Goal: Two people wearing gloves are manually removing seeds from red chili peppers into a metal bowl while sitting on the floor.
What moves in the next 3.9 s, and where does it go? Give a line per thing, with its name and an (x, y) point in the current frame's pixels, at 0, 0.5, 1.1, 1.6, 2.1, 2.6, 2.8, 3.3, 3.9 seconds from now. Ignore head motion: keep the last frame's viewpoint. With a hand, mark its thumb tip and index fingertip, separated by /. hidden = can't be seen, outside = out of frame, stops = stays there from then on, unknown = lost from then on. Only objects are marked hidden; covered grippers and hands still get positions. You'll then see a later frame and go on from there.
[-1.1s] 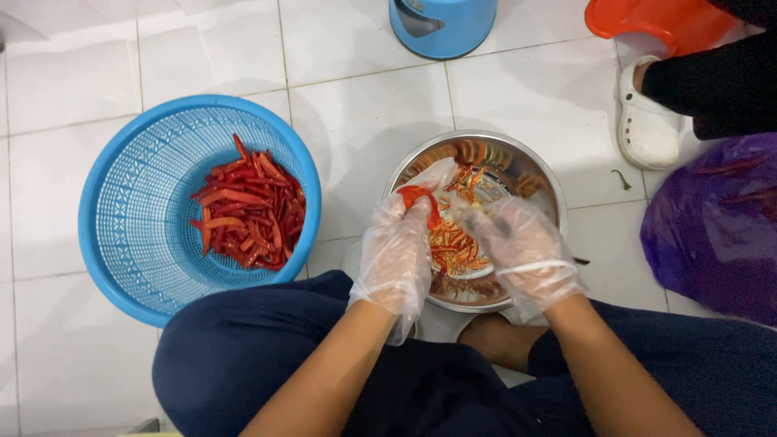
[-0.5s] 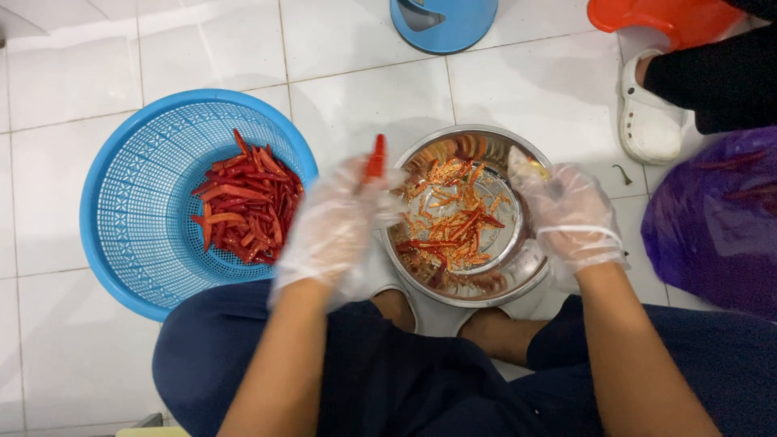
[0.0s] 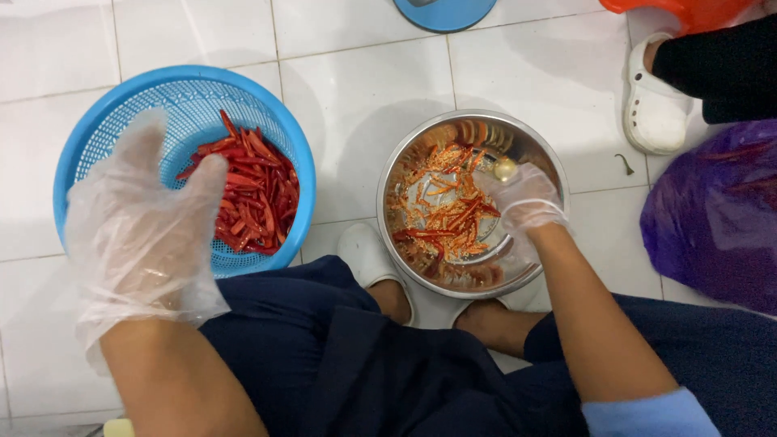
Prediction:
small gold spoon: (504, 170) (507, 178) (511, 190) (508, 214) (508, 205) (480, 215) (481, 215) (474, 219) (490, 207)
red chili pepper half: hidden hidden (499, 170) (472, 211) (442, 197) (457, 205) (454, 207) (448, 209) (437, 195)
left hand: (219, 158)/(156, 121) (323, 181)/(299, 124) (472, 229)/(483, 208) (481, 201)/(478, 220) (453, 191)/(450, 179) (476, 208)/(473, 206) (475, 214)/(474, 210) (457, 207)/(458, 199) (446, 183)/(443, 194)
right hand: (475, 173)/(511, 185) (455, 209)/(480, 213) (459, 192)/(502, 197) (478, 215)/(502, 212) (525, 212)/(527, 212) (483, 217)/(489, 222) (482, 225)/(488, 231) (487, 226)/(488, 243) (494, 221)/(499, 226)

